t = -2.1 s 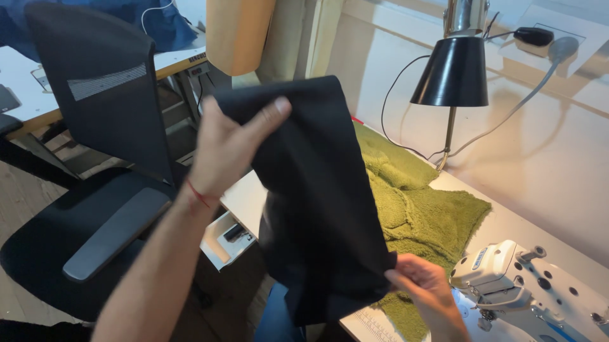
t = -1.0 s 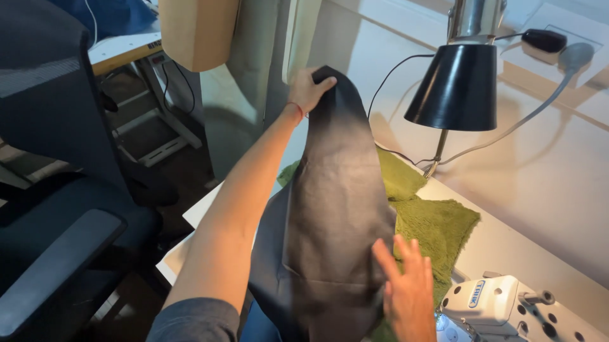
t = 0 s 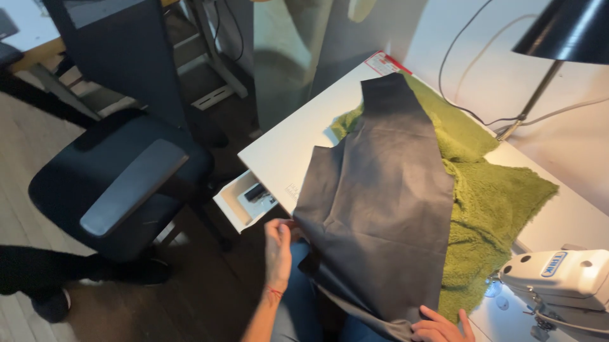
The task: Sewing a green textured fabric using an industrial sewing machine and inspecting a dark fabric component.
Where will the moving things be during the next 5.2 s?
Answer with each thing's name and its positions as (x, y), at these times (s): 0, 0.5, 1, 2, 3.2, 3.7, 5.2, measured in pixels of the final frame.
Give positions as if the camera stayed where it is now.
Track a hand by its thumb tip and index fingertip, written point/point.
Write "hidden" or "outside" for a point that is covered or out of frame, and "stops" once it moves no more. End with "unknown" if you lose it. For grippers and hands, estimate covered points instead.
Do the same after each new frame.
dark fabric panel: (383, 204) (377, 201) (371, 203) (375, 196) (380, 208) (377, 214) (370, 206)
left hand: (280, 225)/(285, 225) (292, 229)/(286, 210) (294, 227)/(295, 217) (297, 223)/(297, 219) (310, 283)/(309, 268) (293, 306)/(299, 292) (276, 295)/(286, 283)

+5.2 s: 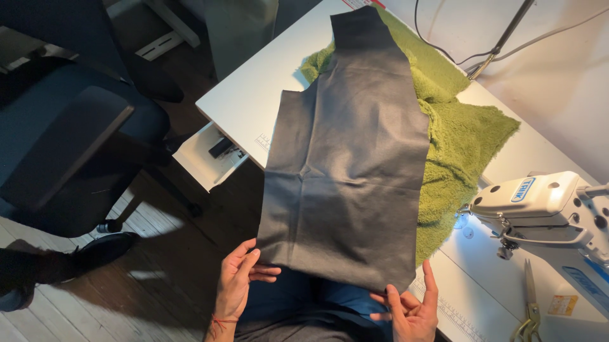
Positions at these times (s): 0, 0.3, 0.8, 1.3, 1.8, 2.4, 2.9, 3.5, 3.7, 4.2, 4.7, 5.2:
dark fabric panel: (350, 160) (350, 160) (350, 163) (349, 164) (348, 165) (347, 167) (351, 160) (349, 147) (348, 148) (347, 147) (344, 146) (348, 143)
left hand: (255, 251)/(265, 239) (255, 250)/(263, 236) (255, 250)/(262, 237) (257, 249)/(263, 236) (257, 247)/(263, 235) (259, 247)/(266, 236) (319, 274)/(297, 225) (288, 221)/(296, 214) (283, 218)/(290, 216) (287, 218)/(290, 216) (286, 217)/(286, 216) (312, 226)/(307, 207)
right hand: (392, 290)/(430, 264) (391, 290)/(424, 262) (399, 286)/(433, 262) (394, 284)/(413, 260) (393, 285)/(413, 260) (392, 286)/(414, 261) (372, 270)/(398, 247) (340, 223)/(353, 190) (343, 223)/(353, 192) (344, 224)/(362, 192) (383, 232)/(397, 234) (351, 220)/(377, 191)

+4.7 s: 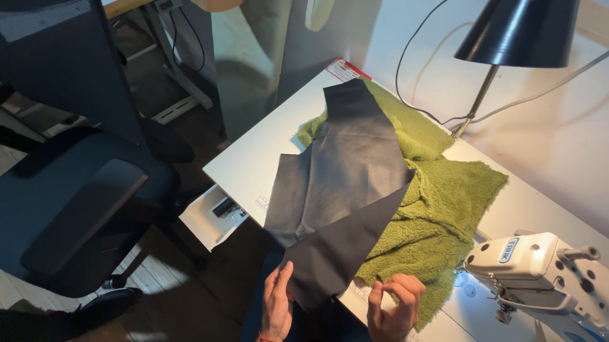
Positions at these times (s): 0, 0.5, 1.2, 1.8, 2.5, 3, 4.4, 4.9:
dark fabric panel: (341, 195) (340, 195) (340, 196) (339, 198) (340, 203) (350, 209) (351, 205) (351, 211)
left hand: (287, 267)/(288, 265) (309, 277)/(305, 257) (311, 276)/(306, 257) (311, 276)/(306, 258) (317, 284)/(317, 268) (410, 267)/(398, 215) (301, 220)/(331, 211) (270, 272)/(268, 261)
right hand: (377, 281)/(390, 284) (347, 269)/(368, 241) (353, 260)/(362, 233) (340, 271)/(346, 249) (394, 279)/(385, 261) (444, 310)/(397, 281) (448, 330)/(404, 301) unknown

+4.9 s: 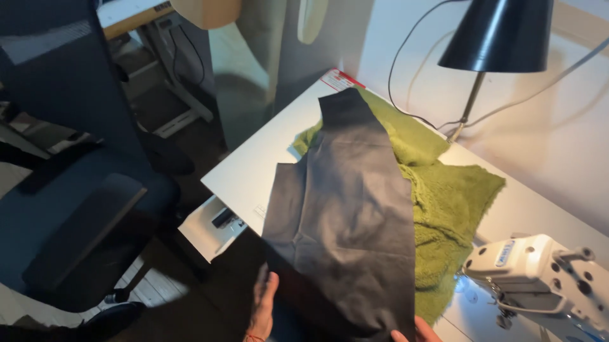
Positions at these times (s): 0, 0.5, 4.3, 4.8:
left hand: (269, 276)/(267, 265) (277, 309)/(281, 308) (258, 298)/(269, 299) (258, 297)/(270, 302)

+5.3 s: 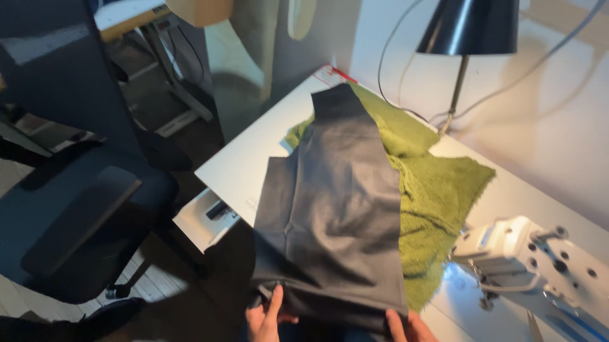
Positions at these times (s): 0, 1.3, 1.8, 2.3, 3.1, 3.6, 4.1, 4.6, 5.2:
dark fabric panel: (335, 214) (227, 133) hidden hidden hidden hidden hidden hidden hidden
green fleece garment: (419, 182) (419, 182) (419, 182) (419, 182) (394, 191) (385, 187) (388, 183) (385, 186) (379, 185)
left hand: (276, 287)/(280, 285) (167, 186)/(185, 158) unknown
right hand: (393, 313)/(394, 312) outside outside outside (402, 327)/(410, 318) (424, 309)/(436, 291) (428, 289)/(441, 283) (425, 294)/(437, 285) (428, 297)/(435, 283)

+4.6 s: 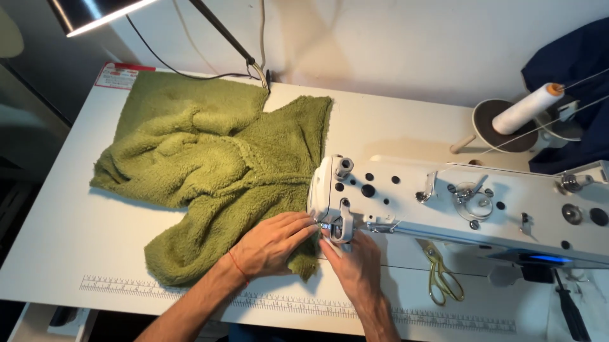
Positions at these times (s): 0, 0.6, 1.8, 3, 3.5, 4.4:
left hand: (294, 263)/(312, 229) (295, 244)/(307, 227) (301, 245)/(316, 223) (299, 245)/(315, 223) (300, 252)/(317, 226) (299, 254)/(317, 225)
right hand: (321, 243)/(327, 229) (325, 244)/(324, 229) (328, 262)/(326, 237) (434, 293)/(439, 274) (464, 300)/(491, 270) (464, 293)/(497, 267)

